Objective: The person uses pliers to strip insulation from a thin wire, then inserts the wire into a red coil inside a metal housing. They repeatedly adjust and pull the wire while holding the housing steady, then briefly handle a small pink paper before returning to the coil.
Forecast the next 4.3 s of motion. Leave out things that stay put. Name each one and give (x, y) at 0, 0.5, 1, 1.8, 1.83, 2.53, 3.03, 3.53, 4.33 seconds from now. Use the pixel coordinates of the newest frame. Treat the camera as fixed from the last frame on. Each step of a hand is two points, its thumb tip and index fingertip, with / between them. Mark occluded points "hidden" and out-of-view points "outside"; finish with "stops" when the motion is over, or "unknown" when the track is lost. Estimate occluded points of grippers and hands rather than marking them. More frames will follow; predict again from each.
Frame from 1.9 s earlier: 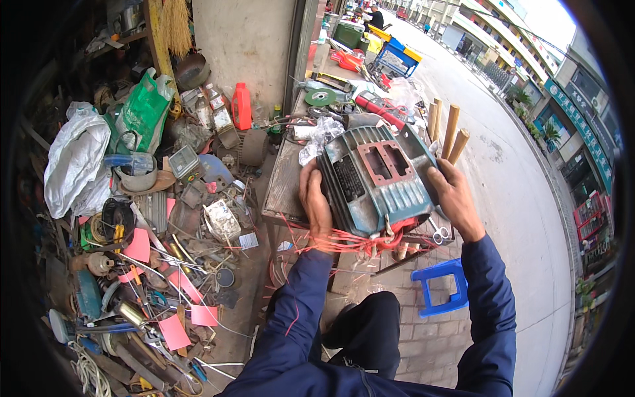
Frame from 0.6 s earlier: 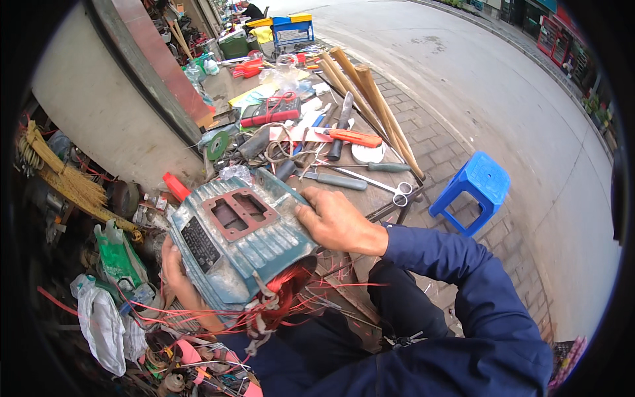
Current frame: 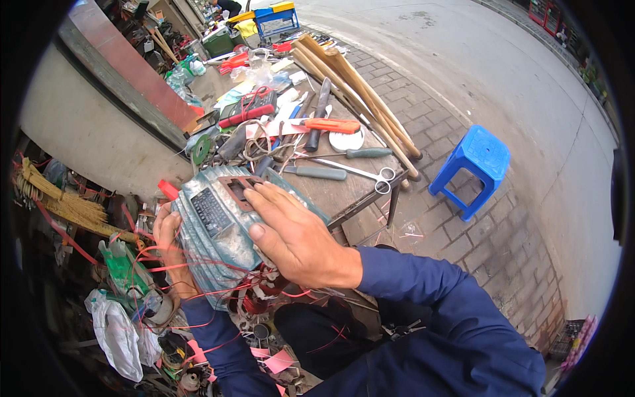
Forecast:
teal finned motor housing with red coil: (236, 236) (250, 227) (251, 223) (253, 215) (255, 217) (219, 203) (221, 206) (216, 208) (229, 221)
left hand: (171, 217)/(175, 203) (201, 185)/(205, 188) (190, 220)/(200, 208) (178, 204)/(188, 197) (176, 204)/(188, 198) (165, 216)/(173, 208) (184, 188)/(193, 182) (181, 190)/(190, 184) (168, 211)/(179, 203)
right hand: (256, 234)/(257, 192) (304, 206)/(292, 190) (299, 169)/(287, 179) (333, 183)/(327, 185) (339, 198)/(334, 198) (349, 190)/(343, 184) (434, 237)/(441, 216) (393, 263)/(391, 257) (386, 269)/(384, 262)

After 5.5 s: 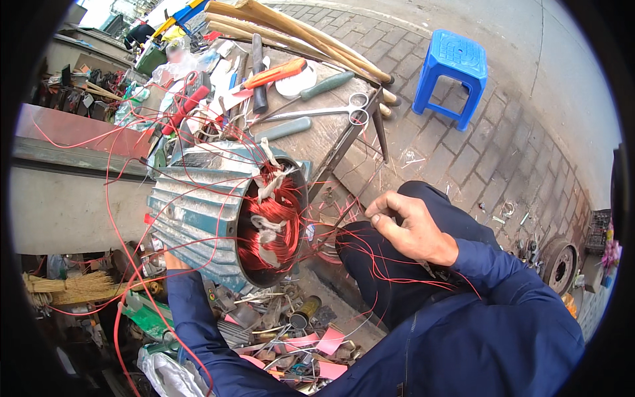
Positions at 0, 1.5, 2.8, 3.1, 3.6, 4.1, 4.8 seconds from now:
left hand: (150, 223)/(158, 209) (168, 228)/(175, 219) (401, 279)/(395, 268) (395, 305)/(392, 297) (337, 330)/(344, 323) (339, 372)/(338, 376) (333, 350)/(329, 351)
right hand: (379, 219)/(373, 214) (387, 257)/(377, 253) (341, 278)/(278, 180) (180, 188)/(110, 94) outside (452, 145)/(427, 144) (374, 298)/(367, 289)

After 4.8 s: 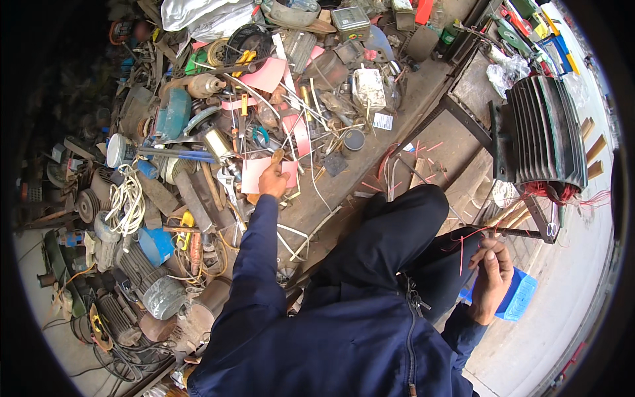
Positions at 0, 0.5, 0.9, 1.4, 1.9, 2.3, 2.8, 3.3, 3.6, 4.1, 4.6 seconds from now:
small pink paper sheet: (288, 175) (360, 239) (370, 217) (319, 120) (283, 79) (286, 81) (288, 92) (411, 194) (484, 258) (519, 289) (518, 268)
left hand: (287, 175)/(283, 169) (355, 220)/(359, 215) (271, 186)/(268, 183) (271, 132)/(276, 129) (284, 203)/(288, 202) (285, 204)/(289, 202) (281, 188)/(285, 185) (394, 172)/(399, 168) (472, 227)/(475, 223) (498, 292)/(508, 278) (508, 262)/(510, 252)
right hand: (491, 250)/(485, 240) (373, 235)/(374, 231) (385, 218)/(383, 222) (327, 124)/(328, 129) (290, 83)/(292, 86) (295, 87)/(297, 89) (297, 95)/(298, 99) (447, 207)/(451, 190) (463, 283)/(487, 275) (500, 303)/(501, 294) (510, 283)/(505, 280)

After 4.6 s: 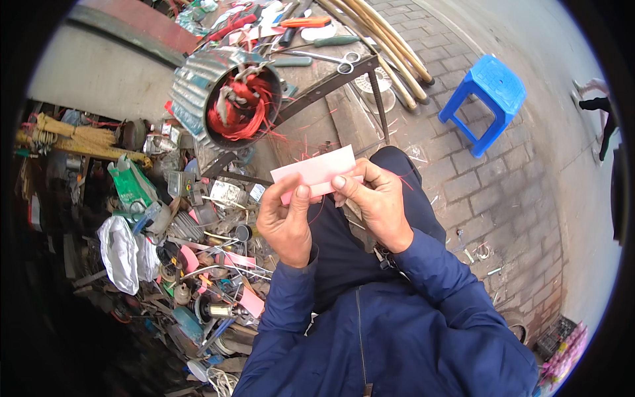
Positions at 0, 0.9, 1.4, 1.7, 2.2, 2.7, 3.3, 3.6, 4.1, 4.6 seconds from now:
small pink paper sheet: (314, 173) (293, 188) (293, 179) (296, 179) (296, 186) (303, 185) (255, 116) (244, 113) hidden hidden
left hand: (302, 187)/(296, 178) (292, 194)/(294, 190) (277, 186)/(280, 183) (264, 189)/(267, 185) (291, 190)/(289, 187) (277, 183)/(282, 184) (265, 147)/(247, 124) (263, 145)/(256, 116) (271, 135)/(262, 109) (271, 136)/(254, 111)
right hand: (338, 182)/(338, 184) (319, 187)/(322, 187) (310, 186)/(309, 179) (312, 185)/(312, 181) (312, 196)/(317, 195) (307, 200)/(313, 197) (266, 132)/(269, 120) (258, 124)/(256, 115) (257, 122)/(248, 111) (258, 125)/(255, 122)

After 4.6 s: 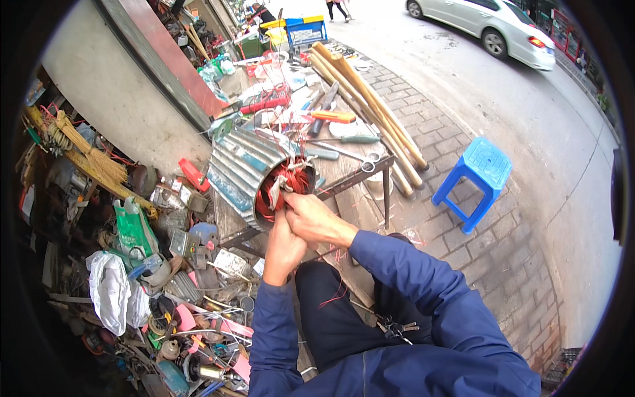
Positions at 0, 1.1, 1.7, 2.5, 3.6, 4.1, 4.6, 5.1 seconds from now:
left hand: (302, 221)/(287, 196) (297, 215)/(287, 195) (300, 216)/(285, 196) (291, 235)/(281, 207) (271, 291)/(264, 277) (284, 284)/(277, 270) (276, 288)/(270, 274) (277, 288)/(270, 274)
right hand: (291, 209)/(287, 205) (294, 209)/(278, 192) (288, 205)/(283, 195) (283, 199)/(285, 203) (280, 206)/(279, 206) (276, 204)/(275, 204) (296, 205)/(293, 200) (281, 201)/(285, 204)

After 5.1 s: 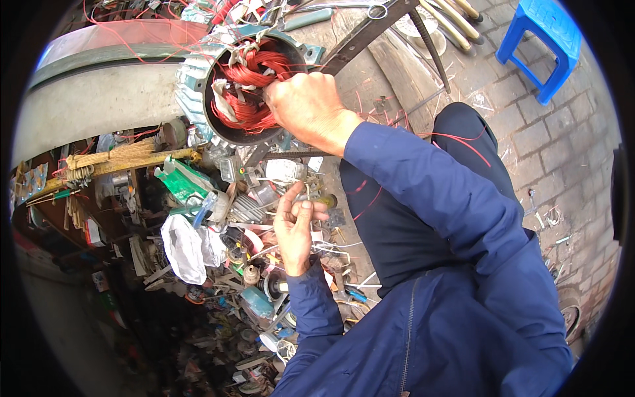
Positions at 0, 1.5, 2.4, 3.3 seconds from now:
left hand: (308, 202)/(301, 185) (273, 201)/(268, 188) (176, 123)/(163, 106) (198, 124)/(180, 96)
right hand: (274, 99)/(281, 100) (267, 122)/(265, 105) (256, 147)/(240, 99) (273, 120)/(267, 94)

